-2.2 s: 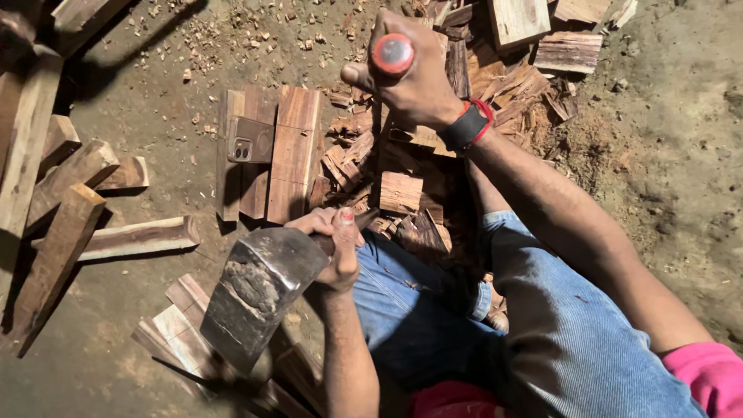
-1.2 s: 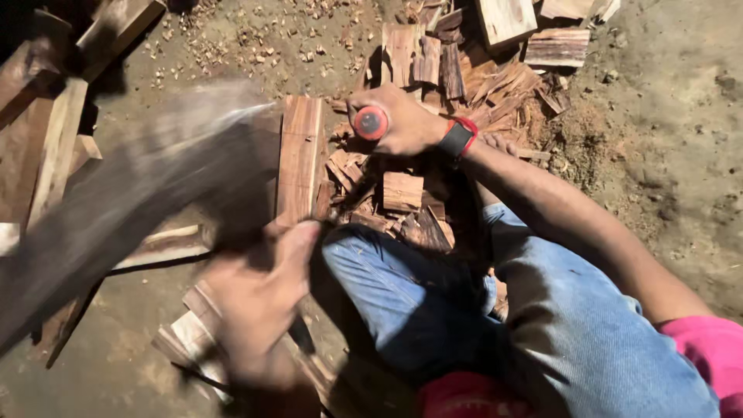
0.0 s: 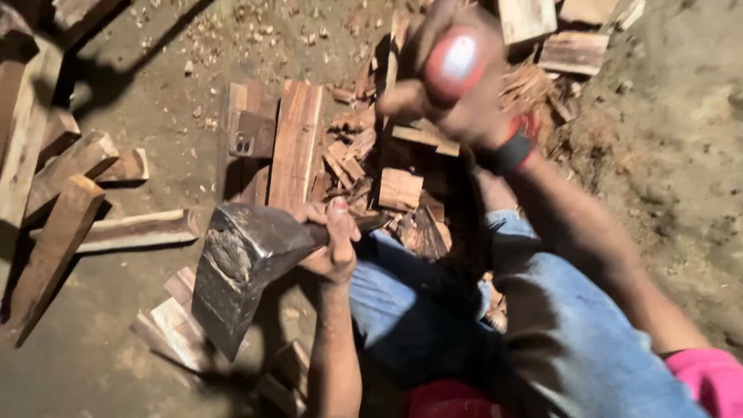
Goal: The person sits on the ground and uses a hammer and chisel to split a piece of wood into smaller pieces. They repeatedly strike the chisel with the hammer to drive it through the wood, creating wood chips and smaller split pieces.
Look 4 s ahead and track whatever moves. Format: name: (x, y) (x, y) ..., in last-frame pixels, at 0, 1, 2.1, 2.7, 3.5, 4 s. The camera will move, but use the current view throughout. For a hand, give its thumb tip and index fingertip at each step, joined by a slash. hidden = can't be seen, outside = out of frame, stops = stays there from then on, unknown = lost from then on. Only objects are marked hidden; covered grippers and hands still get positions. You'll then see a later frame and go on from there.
steel adze hammer with dark wooden handle: (265, 255) (111, 335) (289, 257) (280, 269) (294, 140) (306, 166)
chisel with orange handle: (453, 64) (402, 90) (435, 59) (403, 75) (399, 110) (387, 122)
left hand: (336, 209)/(324, 219) (116, 364)/(116, 344) (356, 203)/(341, 211) (351, 215)/(337, 223) (345, 172)/(326, 168) (347, 175)/(330, 170)
right hand: (385, 104)/(418, 75) (368, 114)/(396, 108) (382, 64)/(414, 73) (372, 89)/(401, 87) (382, 134)/(387, 113) (366, 144)/(349, 103)

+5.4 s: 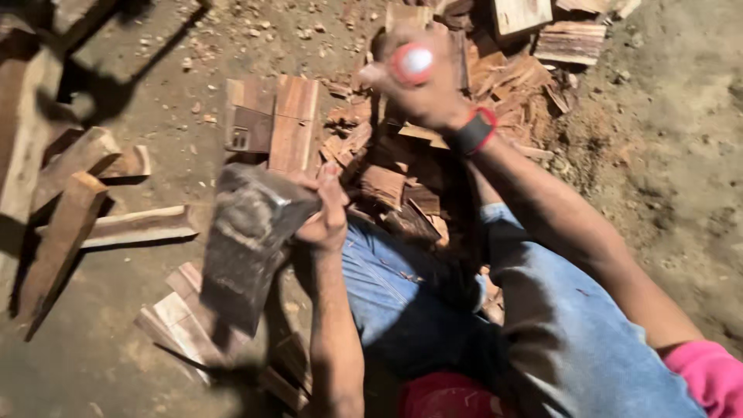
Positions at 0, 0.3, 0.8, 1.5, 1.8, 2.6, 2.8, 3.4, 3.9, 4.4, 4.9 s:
steel adze hammer with dark wooden handle: (265, 226) (289, 269) (170, 324) (159, 190) (282, 196) (229, 246) (219, 250) (225, 275) (155, 222) (215, 235) (292, 141)
chisel with orange handle: (412, 64) (391, 57) (375, 109) (393, 114) (386, 120) (467, 34) (390, 55) (377, 88) (400, 111) (420, 128) (413, 131)
left hand: (328, 174)/(312, 184) (342, 203)/(324, 206) (285, 258)/(277, 248) (248, 251)/(262, 228) (322, 203)/(323, 200) (299, 190)/(275, 195) (294, 192)/(276, 207) (285, 217)/(264, 230) (227, 191)/(255, 175) (291, 230)/(315, 200) (358, 184)/(345, 174)
right hand: (368, 75)/(392, 66) (341, 79)/(384, 64) (359, 122)/(369, 102) (387, 136)/(374, 97) (380, 138)/(384, 122) (426, 40)/(437, 41) (344, 81)/(381, 73) (341, 109)/(377, 97) (386, 133)/(395, 114) (400, 146)/(409, 126) (348, 107)/(337, 87)

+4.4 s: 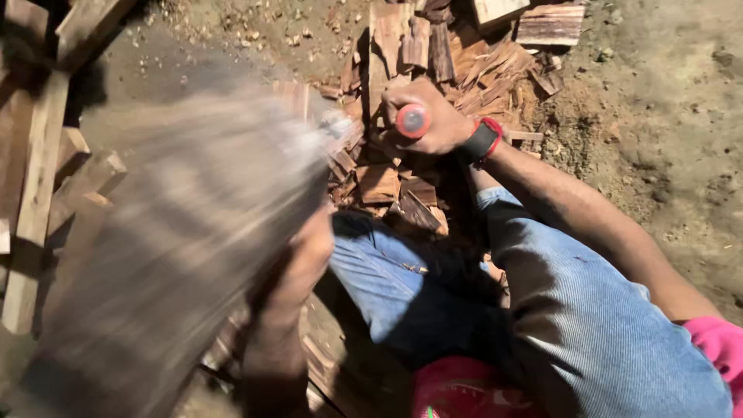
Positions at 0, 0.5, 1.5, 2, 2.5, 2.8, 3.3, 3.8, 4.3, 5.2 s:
steel adze hammer with dark wooden handle: (215, 232) (285, 142) (274, 287) (300, 174) (269, 271) (256, 280) (262, 286) (258, 282) (257, 280) (120, 279)
chisel with orange handle: (412, 122) (404, 125) (386, 131) (415, 46) (415, 56) (412, 53) (438, 44) (419, 57) (440, 58) (401, 96)
left hand: (287, 223)/(308, 194) (352, 179)/(340, 170) (343, 223)/(316, 226) (336, 183)/(318, 170) (329, 198)/(306, 199) (306, 214)/(281, 222) (312, 220)/(287, 229) (313, 216)/(288, 225) (313, 216)/(289, 223) (227, 203)/(243, 168)
right hand: (393, 141)/(401, 121) (339, 107)/(328, 88) (367, 142)/(386, 125) (376, 69)/(389, 66) (365, 74)/(398, 69) (362, 75)/(391, 73) (388, 61)/(414, 70) (377, 78)/(405, 76) (396, 74)/(422, 74) (366, 110)/(377, 94)

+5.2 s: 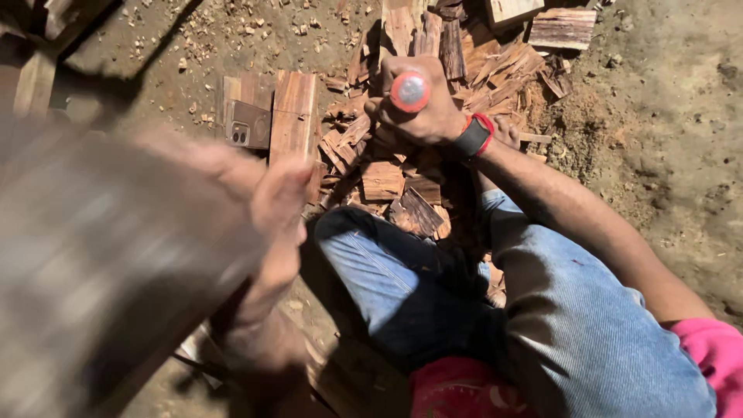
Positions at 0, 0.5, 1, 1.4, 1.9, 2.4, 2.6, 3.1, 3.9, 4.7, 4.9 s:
steel adze hammer with dark wooden handle: (122, 267) (175, 153) (127, 159) (95, 155) (189, 202) (298, 191) (309, 153) (281, 232) (249, 263) (107, 316) (283, 161)
chisel with orange handle: (410, 92) (405, 95) (399, 103) (397, 112) (389, 118) (387, 125) (387, 122) (366, 50) (361, 63) (380, 103) (390, 101)
left hand: (237, 192)/(253, 156) (338, 179)/(326, 139) (332, 178)/(319, 138) (327, 179)/(306, 143) (264, 181)/(283, 151) (343, 176)/(334, 160) (349, 166)/(340, 153) (351, 157)/(342, 175) (306, 198)/(284, 211) (135, 267)/(148, 243) (316, 181)/(315, 190)
right hand: (374, 105)/(386, 89) (395, 98)/(385, 68) (385, 123)/(388, 82) (389, 138)/(388, 108) (384, 142)/(362, 96) (366, 144)/(346, 111) (369, 134)/(346, 102) (325, 82)/(360, 72) (326, 94)/(358, 83) (366, 120)/(376, 98) (373, 122)/(370, 101)

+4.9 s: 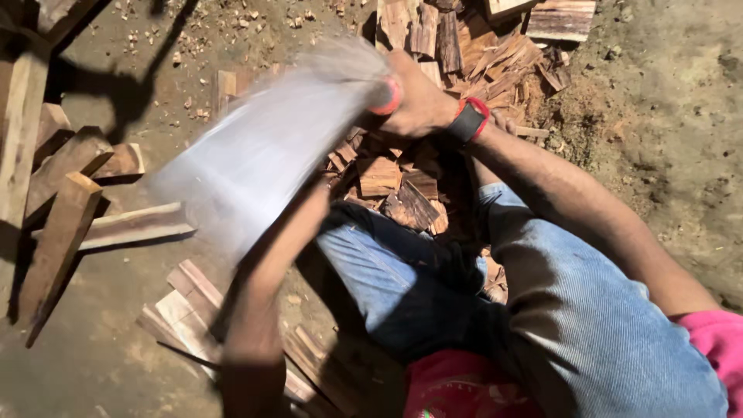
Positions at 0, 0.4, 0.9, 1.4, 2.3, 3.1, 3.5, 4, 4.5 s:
steel adze hammer with dark wooden handle: (279, 157) (99, 252) (226, 198) (193, 188) (263, 262) (316, 152) (125, 278) (314, 203) (231, 238)
chisel with orange handle: (385, 95) (384, 107) (384, 116) (339, 79) (388, 75) (415, 110) (401, 126) (413, 132) (414, 60)
left hand: (312, 177)/(311, 185) (224, 185)/(246, 158) (327, 173)/(324, 173) (349, 176)/(333, 169) (320, 202)/(293, 212) (294, 165)/(290, 156) (313, 196)/(310, 177) (344, 185)/(331, 162) (336, 218)/(321, 194)
right hand: (369, 116)/(366, 95) (376, 132)/(377, 104) (378, 137)/(371, 117) (335, 94)/(342, 84) (352, 97)/(389, 81) (402, 136)/(387, 94) (398, 151)/(390, 120) (403, 153)/(397, 130) (378, 82)/(406, 71)

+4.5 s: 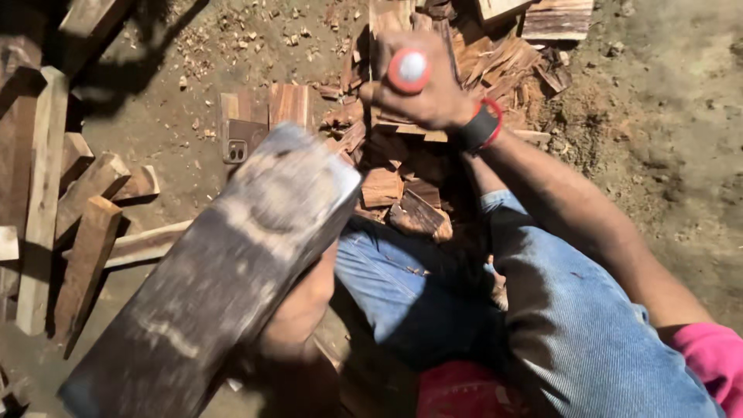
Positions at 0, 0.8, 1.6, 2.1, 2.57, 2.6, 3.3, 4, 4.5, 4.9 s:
steel adze hammer with dark wooden handle: (232, 261) (404, 224) (404, 224) (404, 224) (404, 224) (404, 224) (407, 223) (409, 222) (339, 162) (374, 132)
chisel with orange handle: (409, 70) (444, 88) (443, 89) (446, 74) stops
notched wooden workpiece: (441, 135) (441, 135) (441, 135) (457, 132) (454, 122) (454, 121) (458, 115) (464, 110) (462, 117) (462, 116)
left hand: (335, 234)/(320, 211) (216, 233)/(211, 123) (403, 192)/(391, 183) (405, 130)/(386, 111) (402, 136)/(389, 113) (402, 135)/(391, 114) (430, 243)/(399, 217) (422, 247)/(408, 236) (366, 234)/(374, 228) (388, 183)/(392, 179)
right hand: (373, 95)/(401, 82) outside (420, 101)/(412, 57) (527, 129)/(557, 112) (530, 127)/(544, 105) (529, 129)/(540, 109) (474, 121)/(430, 73) (453, 93)/(440, 79) (452, 126)/(459, 93) (458, 111)/(445, 69)

